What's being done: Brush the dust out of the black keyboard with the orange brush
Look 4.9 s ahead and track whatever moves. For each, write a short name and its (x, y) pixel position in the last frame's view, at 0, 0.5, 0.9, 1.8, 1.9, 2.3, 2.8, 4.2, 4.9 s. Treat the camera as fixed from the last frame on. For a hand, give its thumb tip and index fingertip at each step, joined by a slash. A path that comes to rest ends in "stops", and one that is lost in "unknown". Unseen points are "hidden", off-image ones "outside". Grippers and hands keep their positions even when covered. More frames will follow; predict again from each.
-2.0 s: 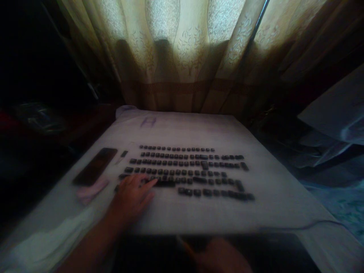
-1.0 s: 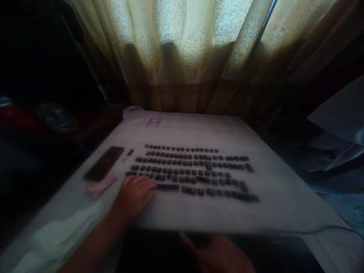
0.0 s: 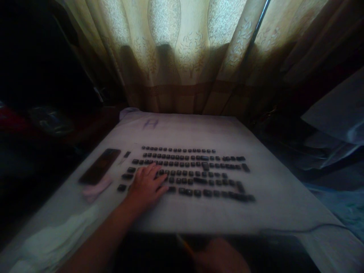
orange brush: (192, 253) (214, 268) (212, 265) (201, 270) (212, 258) (204, 255) (207, 242) (192, 262) (187, 263)
left hand: (165, 186)/(165, 177) (159, 190)/(160, 183) (116, 203)/(132, 212) (116, 201)/(135, 213) (116, 202)/(135, 213) (119, 203)/(134, 214) (115, 205)/(130, 218) (124, 203)/(136, 220) (126, 202)/(137, 219)
right hand: (192, 254)/(189, 262) (200, 261)/(192, 260) (203, 261)/(194, 260) (189, 265)/(180, 262) (200, 254)/(190, 253) (195, 251)/(186, 254) (203, 243)/(195, 240) (185, 251)/(176, 258) (179, 251)/(172, 256)

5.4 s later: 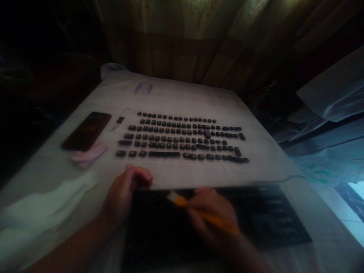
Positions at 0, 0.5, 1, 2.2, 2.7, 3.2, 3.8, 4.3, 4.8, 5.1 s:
orange brush: (202, 214) (198, 217) (196, 218) (194, 219) (191, 223) (198, 223) (193, 218) (190, 218) (193, 221) (185, 219)
left hand: (134, 164)/(145, 181) (136, 164)/(145, 182) (138, 167)/(146, 182) (139, 167)/(148, 183) (143, 175)/(157, 162) unknown
right hand: (192, 206)/(188, 211) (187, 210)/(182, 213) (187, 211)/(183, 214) (184, 212)/(178, 213) (182, 216)/(177, 215) (189, 215)/(182, 217) (186, 213)/(177, 212) (181, 213)/(174, 213) (184, 213)/(176, 214) (176, 211)/(169, 212)

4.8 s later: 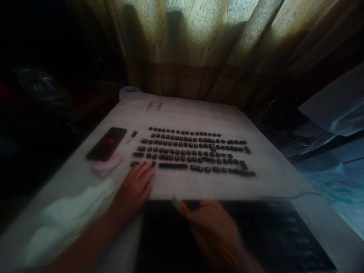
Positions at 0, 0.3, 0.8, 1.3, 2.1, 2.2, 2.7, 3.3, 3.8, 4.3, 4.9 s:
orange brush: (202, 230) (194, 229) (197, 226) (197, 224) (212, 205) (215, 202) (208, 204) (215, 204) (217, 202) (210, 205) (208, 209)
left hand: (150, 181)/(155, 170) (149, 181)/(155, 178) (153, 182)/(154, 182) stops
right hand: (193, 222)/(186, 222) (186, 221)/(179, 220) (187, 224)/(179, 222) (191, 218)/(181, 216) (203, 202)/(195, 203) (205, 200)/(198, 202) (200, 202)/(192, 202) (207, 202)/(200, 204) (207, 200)/(199, 199) (202, 203)/(195, 205) (199, 208)/(191, 208)

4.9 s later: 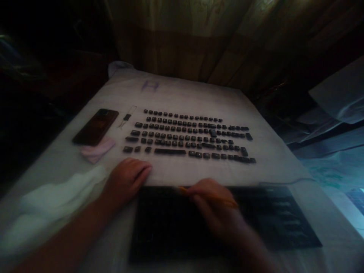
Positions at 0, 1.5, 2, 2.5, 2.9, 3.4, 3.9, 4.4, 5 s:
orange brush: (206, 196) (194, 205) (194, 204) (195, 207) (188, 207) (189, 207) (219, 192) (216, 196) (210, 195)
right hand: (197, 195)/(188, 195) (187, 202)/(177, 205) (188, 202)/(179, 203) (185, 205)/(177, 203) (180, 206)/(172, 204) (182, 204)/(174, 202) (212, 191)/(205, 194) (208, 195)/(200, 198) (202, 195)/(196, 197)

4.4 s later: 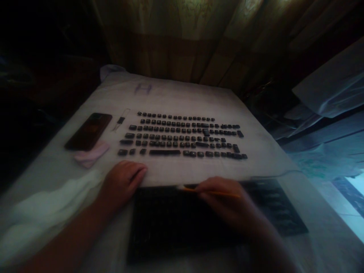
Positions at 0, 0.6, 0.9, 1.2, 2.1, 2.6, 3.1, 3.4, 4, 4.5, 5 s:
orange brush: (209, 192) (203, 192) (196, 197) (185, 214) (200, 193) (172, 206) (180, 204) (200, 203) (182, 224) (184, 218) (205, 212)
left hand: (145, 170)/(145, 170) (145, 171)/(145, 170) (145, 170)/(145, 171) (144, 170)/(145, 171) (144, 170)/(146, 170) (144, 169)/(145, 169) (147, 169)/(147, 170) (149, 171)/(149, 171) (150, 172)/(150, 173) stops
right hand: (201, 192)/(195, 195) (196, 192)/(190, 195) (188, 198)/(182, 200) (177, 207)/(171, 207) (190, 192)/(182, 195) (164, 204)/(159, 200) (171, 202)/(165, 201) (189, 195)/(184, 200) (172, 212)/(167, 217) (177, 213)/(169, 214) (193, 205)/(185, 207)

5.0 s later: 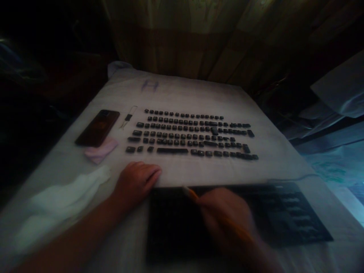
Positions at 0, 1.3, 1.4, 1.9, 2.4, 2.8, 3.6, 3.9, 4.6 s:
orange brush: (216, 214) (217, 218) (212, 216) (209, 220) (204, 219) (210, 222) (196, 223) (183, 218) (183, 216)
left hand: (158, 172)/(158, 173) (158, 172)/(158, 173) (159, 172)/(158, 173) (158, 173)/(158, 173) (157, 167)/(159, 169) (159, 164)/(160, 166) (159, 164)/(159, 165) (160, 164)/(160, 165) (160, 166)/(161, 167)
right hand: (203, 206)/(194, 207) (200, 205)/(199, 211) (200, 206)/(197, 211) (195, 210)/(192, 211) (190, 212)/(184, 211) (196, 212)/(189, 212) (185, 217)/(176, 215) (174, 211)/(164, 210) (175, 212)/(165, 211)

